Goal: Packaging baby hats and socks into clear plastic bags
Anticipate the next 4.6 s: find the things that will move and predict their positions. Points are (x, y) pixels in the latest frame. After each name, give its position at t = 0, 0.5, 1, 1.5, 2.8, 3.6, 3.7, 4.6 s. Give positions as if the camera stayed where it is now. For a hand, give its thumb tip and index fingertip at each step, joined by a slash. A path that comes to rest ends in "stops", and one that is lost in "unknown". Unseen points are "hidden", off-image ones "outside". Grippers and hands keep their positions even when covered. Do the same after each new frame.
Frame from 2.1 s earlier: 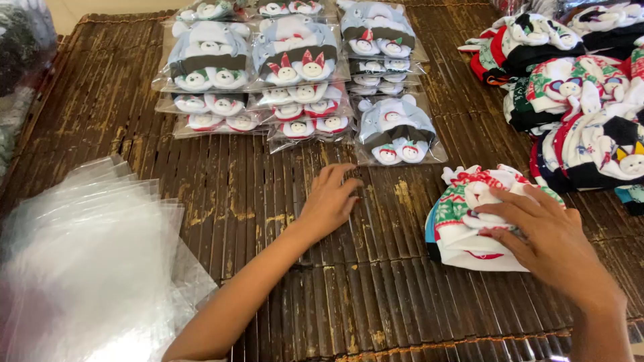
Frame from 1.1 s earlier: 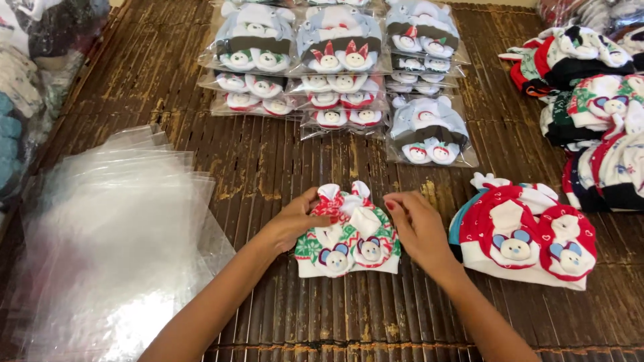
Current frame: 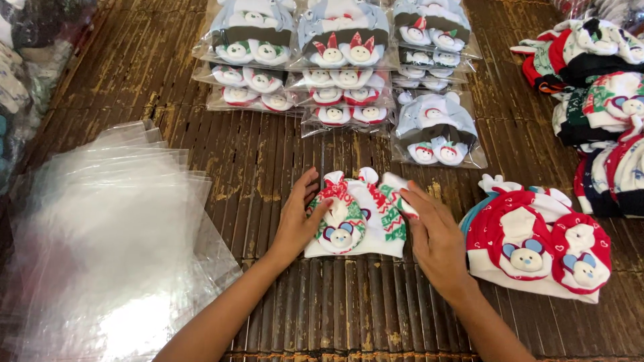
white baby hat with red and green pattern: (358, 217) (353, 213) (351, 215) (355, 216) (355, 207) stops
red and green patterned baby sock: (338, 221) (336, 223) (373, 192) (388, 195) (327, 249) stops
red and green patterned baby sock: (401, 197) (421, 213) stops
left hand: (331, 201)/(314, 168) (316, 204)/(307, 174) (353, 241)/(345, 231) (347, 235)/(346, 232) (338, 215)/(342, 206) (349, 180)/(333, 175) (348, 179)/(338, 169) (370, 164)/(365, 161)
right hand: (415, 213)/(402, 191) (355, 258)/(350, 220) (397, 199)/(385, 191) (415, 198)/(405, 194) (367, 270)/(360, 250) (320, 265)/(321, 222) (322, 262)/(318, 223) (321, 266)/(313, 233)

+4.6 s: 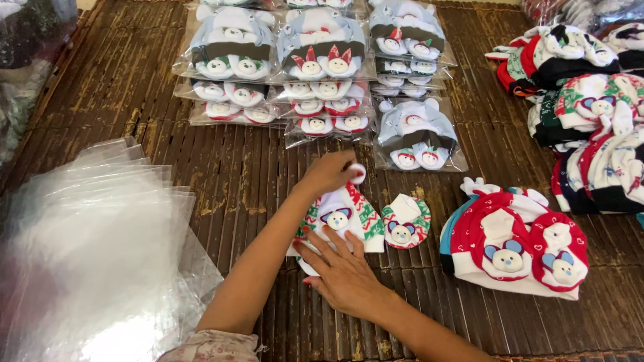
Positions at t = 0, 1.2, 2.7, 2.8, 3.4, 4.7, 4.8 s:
left hand: (356, 174)/(350, 171) (319, 183)/(319, 174) (311, 185)/(305, 158) (313, 185)/(304, 157) (302, 184)/(299, 157) (345, 168)/(343, 167) (344, 164)/(344, 161)
right hand: (309, 278)/(300, 245) (304, 274)/(302, 232) (323, 288)/(312, 271) (324, 284)/(314, 268) (328, 259)/(317, 242) (306, 252)/(310, 216) (307, 251)/(309, 217)

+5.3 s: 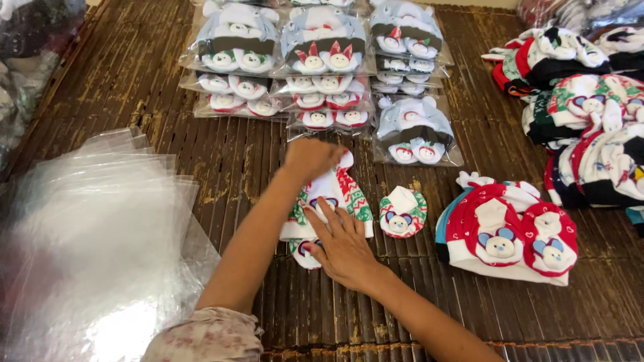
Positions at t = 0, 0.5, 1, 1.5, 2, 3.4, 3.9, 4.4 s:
red and green patterned baby sock: (305, 252) (305, 252) (305, 252) (305, 252) (305, 252) (305, 252) (305, 252) (319, 249)
red and green patterned baby sock: (401, 212) (401, 212) (405, 206) (388, 210) (345, 239) (352, 243) stops
left hand: (339, 152)/(332, 156) (304, 154)/(310, 150) (327, 205)/(335, 208) (331, 223)/(333, 218) (330, 225)/(327, 220) (344, 230)/(364, 214) (335, 227)/(349, 196) (306, 269)/(318, 253)
right hand: (309, 245)/(308, 210) (310, 242)/(310, 206) (390, 238)/(393, 202) (403, 220)/(404, 210) (348, 252)/(340, 230) (358, 261)/(351, 242) (372, 233)/(362, 228) (347, 224)/(335, 214)

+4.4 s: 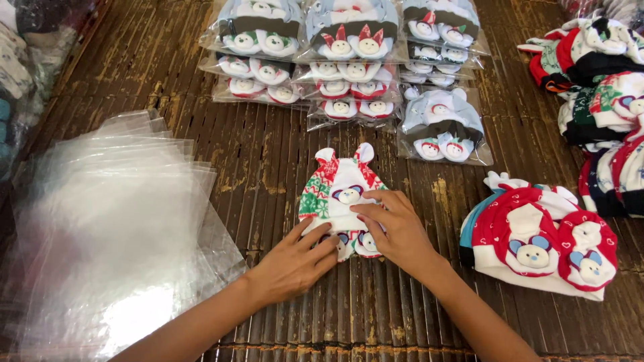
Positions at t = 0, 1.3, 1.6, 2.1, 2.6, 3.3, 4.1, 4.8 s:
red and green patterned baby sock: (368, 244) (377, 243) (375, 241) (382, 240) (367, 243) stops
clear plastic bag: hidden hidden hidden hidden hidden hidden (141, 265) (263, 170)
left hand: (322, 264)/(335, 249) (367, 269)/(385, 253) (372, 262)/(377, 253) (367, 254)/(379, 246) (317, 222)/(325, 226) (306, 227)/(310, 218) (144, 258)/(143, 251) (301, 200)/(303, 170)
right hand: (366, 221)/(354, 210) (394, 208)/(402, 191) (391, 206)/(393, 193) (397, 203)/(401, 185) (377, 220)/(367, 217) (366, 222)/(355, 212) (393, 219)/(381, 207) (352, 201)/(346, 204)

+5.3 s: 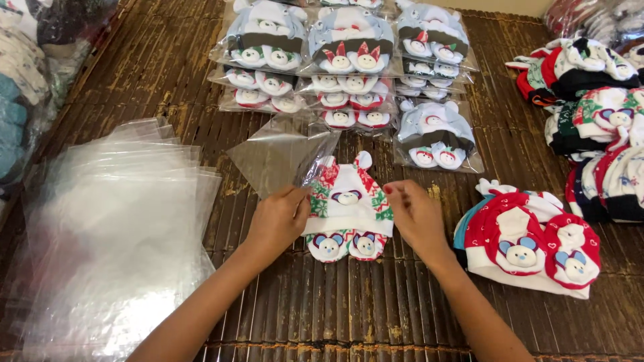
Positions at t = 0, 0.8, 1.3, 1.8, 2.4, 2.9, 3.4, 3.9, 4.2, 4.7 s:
white baby hat with red and green pattern: (346, 198) (346, 194) (382, 226) (358, 250) (355, 253) (358, 254) (355, 249) (353, 229) (352, 225) (347, 227)
red and green patterned baby sock: (327, 245) (326, 245) (369, 286) (358, 306) (355, 307) (359, 309) (353, 308) (375, 280) stops
red and green patterned baby sock: (366, 244) (365, 242) (414, 279) (395, 291) (389, 297) (391, 300) (388, 289) (399, 251) (387, 246) (386, 244)
clear plastic bag: (285, 166) (288, 169) (284, 165) (297, 191) (290, 183) (298, 174) (298, 176) (291, 183) stops
left hand: (302, 200)/(308, 198) (317, 214)/(322, 200) (295, 197)/(303, 192) (329, 233)/(333, 227) (318, 212)/(328, 209) (339, 227)/(344, 213) (338, 249)/(345, 215) (345, 233)/(355, 197) (344, 230)/(350, 200) (338, 231)/(356, 200)
right hand: (389, 192)/(387, 189) (350, 197)/(355, 197) (393, 231)/(390, 205) (370, 249)/(362, 218) (336, 254)/(320, 224) (343, 258)/(345, 256) (383, 261)/(394, 249) (398, 221)/(390, 223) (358, 235)/(374, 218) (367, 233)/(373, 214)

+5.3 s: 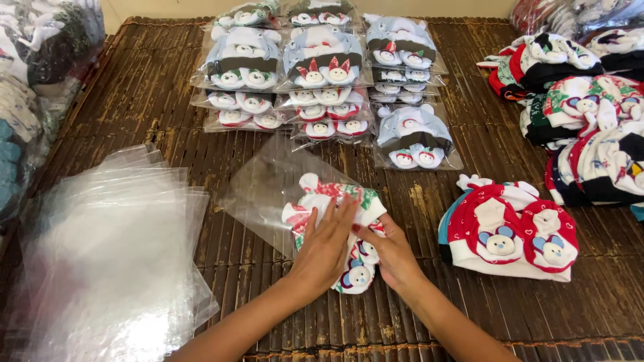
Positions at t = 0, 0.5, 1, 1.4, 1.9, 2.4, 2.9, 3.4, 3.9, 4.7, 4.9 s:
white baby hat with red and green pattern: (330, 219) (337, 215) (332, 214) (331, 212) (328, 211) (333, 210) (330, 216) (319, 189) (321, 185) stops
red and green patterned baby sock: (355, 277) (354, 274) (332, 273) (333, 275) (336, 274) (326, 259) (317, 246) (308, 234) (312, 232) stops
red and green patterned baby sock: (368, 247) (368, 248) (358, 252) (359, 252) (362, 250) hidden hidden hidden (345, 213) stops
clear plastic bag: (290, 196) (300, 198) (307, 196) (307, 193) (304, 192) (318, 195) (323, 207) stops
left hand: (342, 238)/(357, 202) (347, 240)/(367, 214) (330, 253)/(368, 226) (353, 247)/(363, 217) (348, 248)/(363, 220) (344, 253)/(366, 232) (354, 269)/(376, 243) (354, 265)/(373, 239) (294, 193)/(304, 172) (304, 208)/(318, 188) (304, 209)/(317, 188)
right hand: (351, 229)/(359, 210) (359, 229)/(361, 217) (370, 238)/(358, 239) (374, 267)/(381, 223) (361, 274)/(362, 249) (336, 278)/(334, 257) (334, 291)/(332, 273) (314, 234)/(308, 205) (322, 255)/(319, 220) (327, 272)/(339, 233) (323, 271)/(340, 232)

